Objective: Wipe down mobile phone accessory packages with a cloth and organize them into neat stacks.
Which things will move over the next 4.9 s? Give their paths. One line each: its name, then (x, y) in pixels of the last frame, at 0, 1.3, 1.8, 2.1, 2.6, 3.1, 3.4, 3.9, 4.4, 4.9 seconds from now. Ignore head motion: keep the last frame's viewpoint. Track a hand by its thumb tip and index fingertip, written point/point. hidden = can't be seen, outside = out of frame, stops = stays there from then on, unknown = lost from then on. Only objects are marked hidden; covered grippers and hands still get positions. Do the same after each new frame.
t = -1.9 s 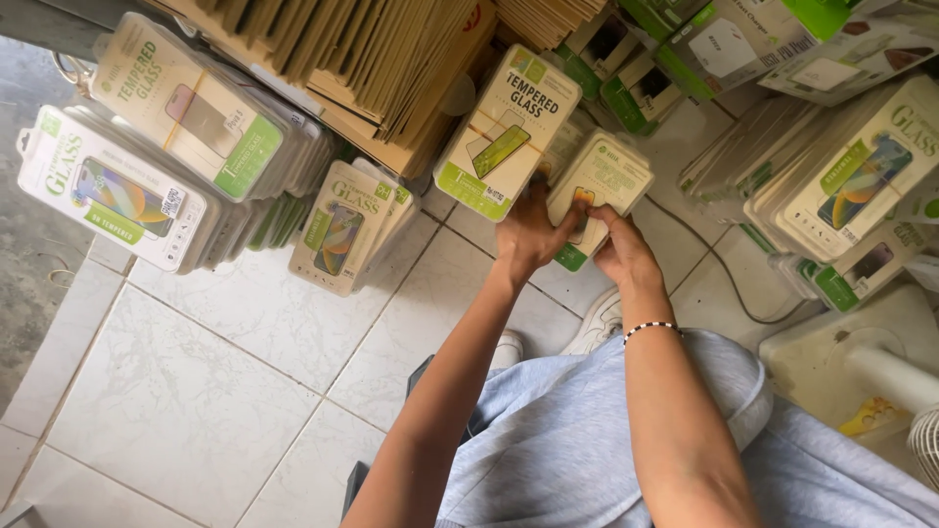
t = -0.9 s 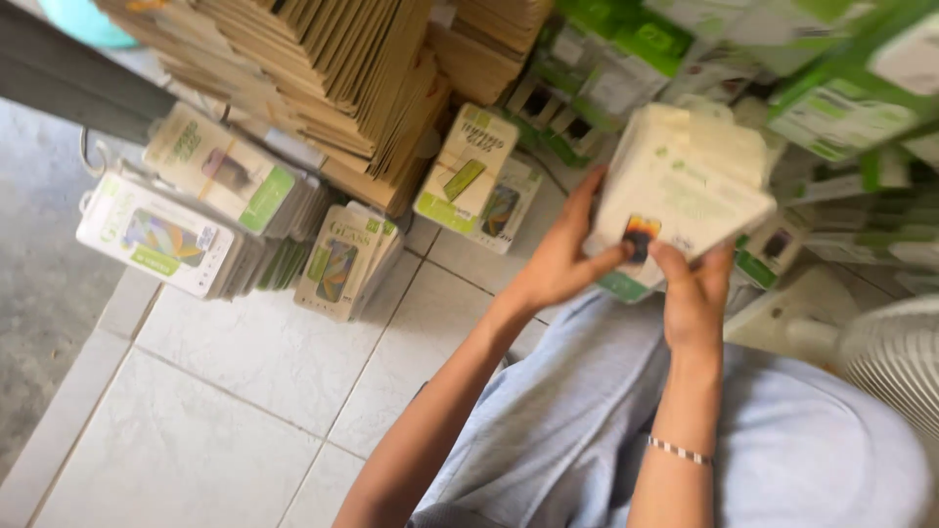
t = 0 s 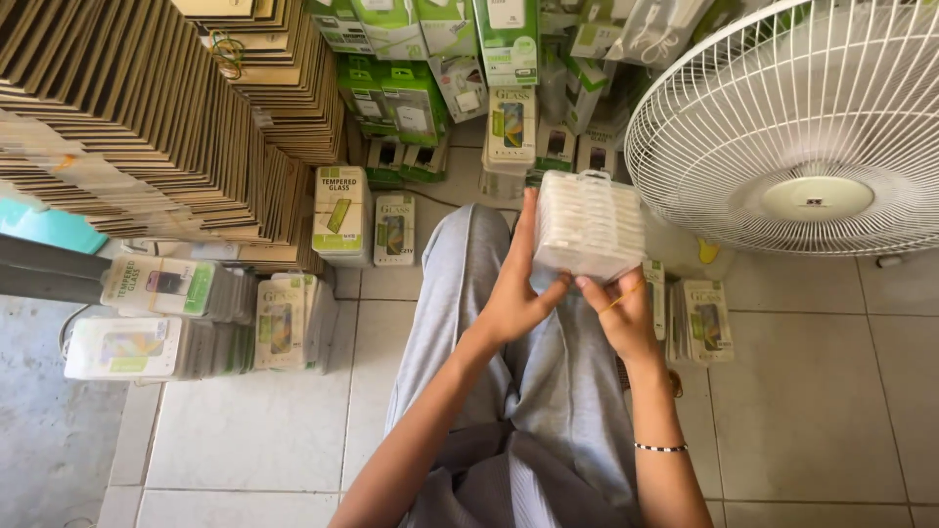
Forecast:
stack of white and dark green screen protector packages: (590, 227) (595, 230) (602, 230) (597, 228) (592, 228) (576, 384) (562, 406) (564, 418) (590, 399) (606, 318)
yellow rubber band: (622, 298) (612, 298) (614, 298) (622, 293) (655, 261) (635, 351) (623, 368) (614, 378) (583, 319) hidden
left hand: (563, 283)/(528, 195) (571, 264)/(543, 201) (571, 268)/(548, 199) (567, 262)/(540, 198) (577, 258)/(529, 179) (636, 355)/(646, 343) (610, 390)/(598, 366) (583, 323)/(528, 300) (557, 312)/(496, 291) (583, 329)/(551, 297)
right hand: (581, 282)/(594, 244) (585, 277)/(603, 238) (588, 275)/(607, 232) (589, 277)/(615, 228) (609, 244)/(626, 196) (599, 366)/(586, 327) (606, 385)/(589, 311) (595, 416)/(562, 349) (621, 386)/(591, 337) (640, 310)/(622, 285)

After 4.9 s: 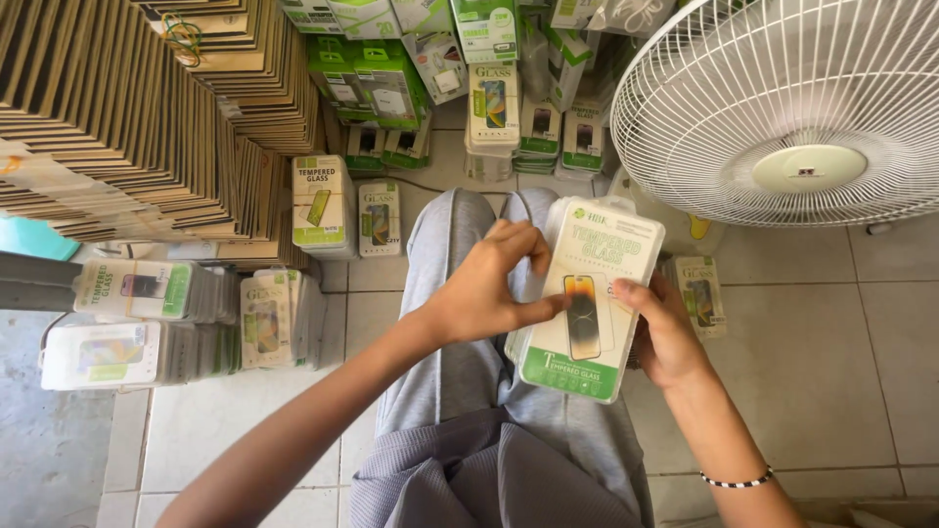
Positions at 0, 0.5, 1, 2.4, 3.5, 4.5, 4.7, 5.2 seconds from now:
stack of white and dark green screen protector packages: (587, 298) (600, 234) (591, 232) (583, 232) (551, 213) (385, 212) (376, 217) (371, 214)
left hand: (562, 311)/(527, 280) (563, 291)/(544, 192) (580, 295)/(525, 186) (551, 299)/(514, 208) (502, 277)/(476, 213) (376, 243)/(363, 244) (369, 247)/(359, 247) (359, 248)/(356, 249)
right hand: (621, 287)/(605, 262) (609, 278)/(620, 224) (626, 279)/(665, 192) (612, 280)/(605, 228) (550, 276)/(568, 236) (410, 236)/(408, 234) (401, 238)/(398, 237) (385, 245)/(379, 232)

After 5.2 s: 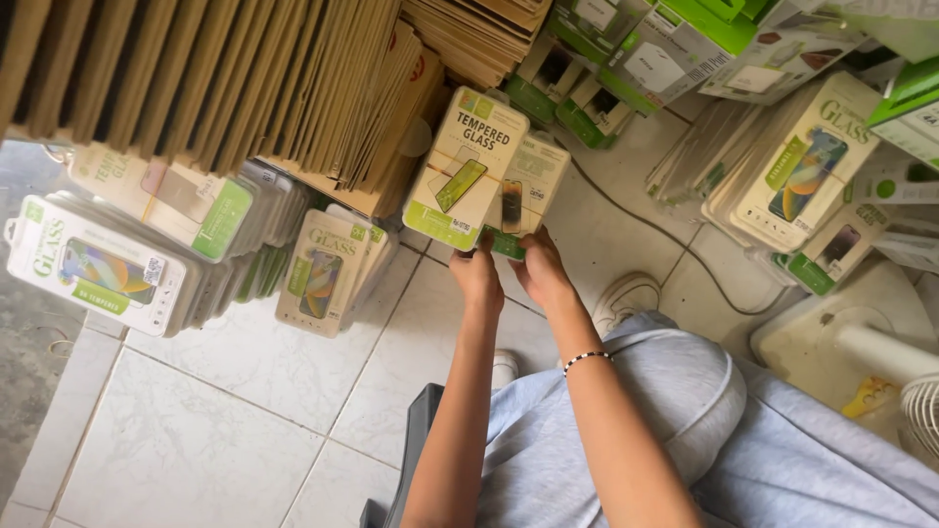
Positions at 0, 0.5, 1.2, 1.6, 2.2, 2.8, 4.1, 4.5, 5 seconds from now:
stack of white and dark green screen protector packages: (524, 195) (526, 192) (541, 196) outside stops
stack of white and lime GLASS packages: (772, 431) (772, 431) (772, 431) (772, 431) (772, 431) (772, 431) outside outside outside
left hand: (486, 232)/(479, 225) (486, 225)/(485, 220) (490, 228)/(485, 219) (485, 256)/(480, 256) outside (725, 400)/(722, 374) outside outside outside
right hand: (518, 241)/(518, 214) (515, 241)/(516, 230) (517, 244)/(518, 238) (567, 237)/(602, 217) outside (757, 411)/(868, 432) outside outside outside

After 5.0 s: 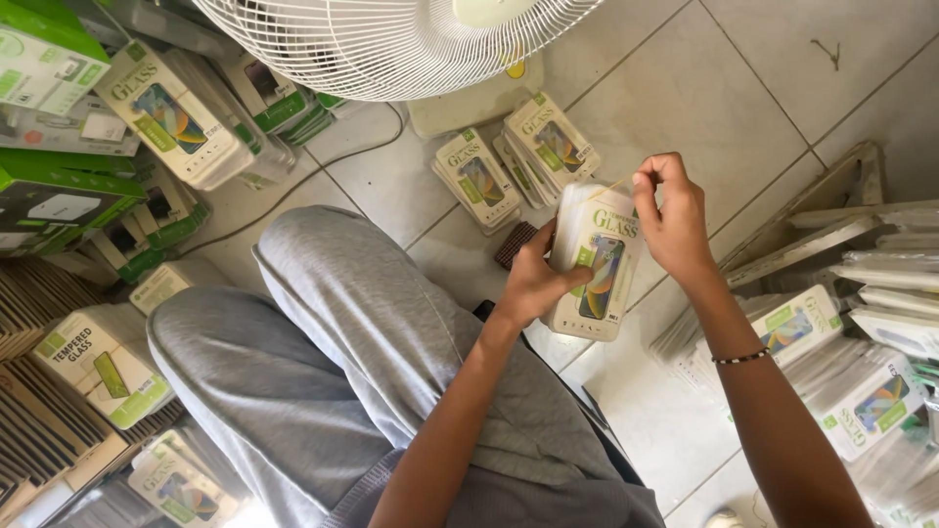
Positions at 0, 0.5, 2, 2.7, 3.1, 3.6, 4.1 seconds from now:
stack of white and lime GLASS packages: (596, 261) (578, 225) (573, 241) (579, 246) stops
left hand: (589, 274)/(566, 217) (579, 277)/(545, 206) (593, 286)/(546, 198) stops
right hand: (637, 176)/(644, 171) (611, 193)/(619, 188) (598, 219)/(598, 168) (602, 224)/(602, 171) (611, 221)/(602, 159) (585, 229)/(594, 156) (580, 219)/(599, 149)

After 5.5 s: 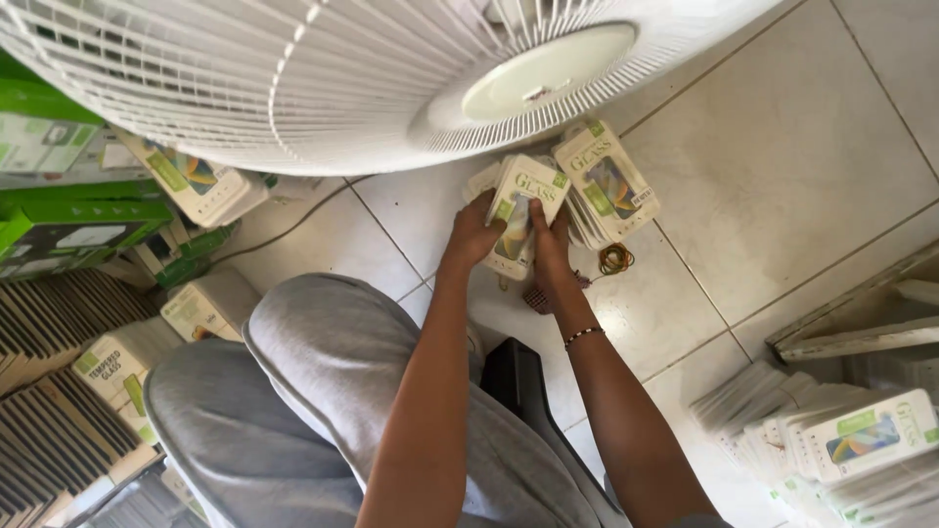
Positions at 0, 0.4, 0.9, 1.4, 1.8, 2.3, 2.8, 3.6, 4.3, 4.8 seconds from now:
single white and lime GLASS package: hidden (519, 205) (516, 209) (463, 344) outside outside outside outside outside outside
red checkered cloth: (543, 296) (543, 296) (573, 281) (576, 333) (640, 358) outside hidden hidden hidden hidden
left hand: (505, 225)/(487, 190) (502, 228)/(486, 183) (503, 225)/(481, 205) (450, 365)/(456, 299) outside/(158, 486) outside outside outside outside outside
right hand: (536, 199)/(548, 190) (535, 196)/(548, 193) (566, 288)/(586, 266) (580, 329)/(630, 294) (649, 344)/(701, 329) outside outside unknown

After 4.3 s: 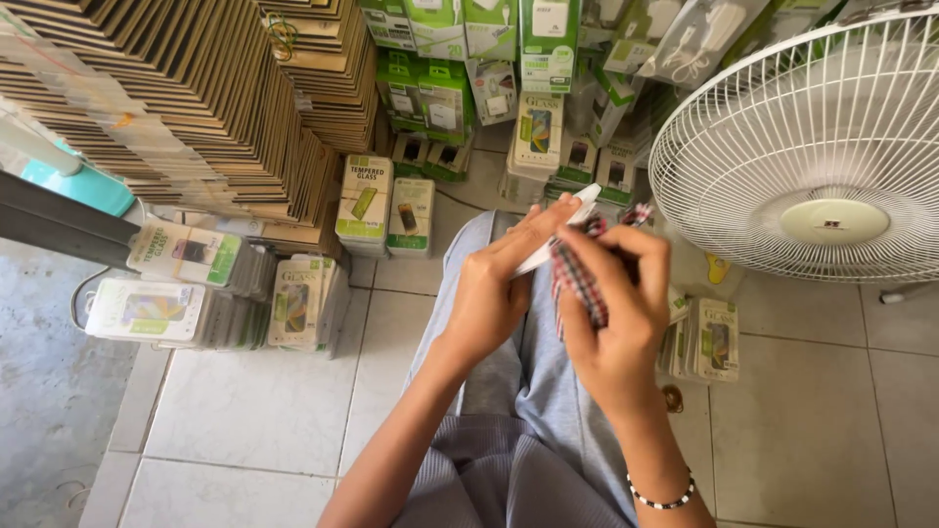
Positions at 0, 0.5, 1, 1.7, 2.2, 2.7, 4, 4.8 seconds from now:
single white and lime GLASS package: (558, 230) (546, 233) (524, 258) (530, 274) (548, 263) (550, 275) (543, 257) (544, 239)
red checkered cloth: (584, 267) (584, 250) (669, 205) (559, 165) (575, 234) (584, 207) (591, 227) (557, 273)
left hand: (524, 261)/(568, 205) (549, 273)/(573, 186) (491, 242)/(537, 202) (499, 206)/(529, 161) (521, 205)/(544, 170) (540, 216)/(580, 197) (500, 221)/(563, 211) (516, 220)/(539, 177)
right hand: (574, 272)/(576, 229) (566, 262)/(586, 220) (668, 197)/(715, 162) (554, 183)/(553, 140) (580, 228)/(643, 191) (574, 217)/(588, 186) (561, 246)/(572, 216) (534, 305)/(540, 272)

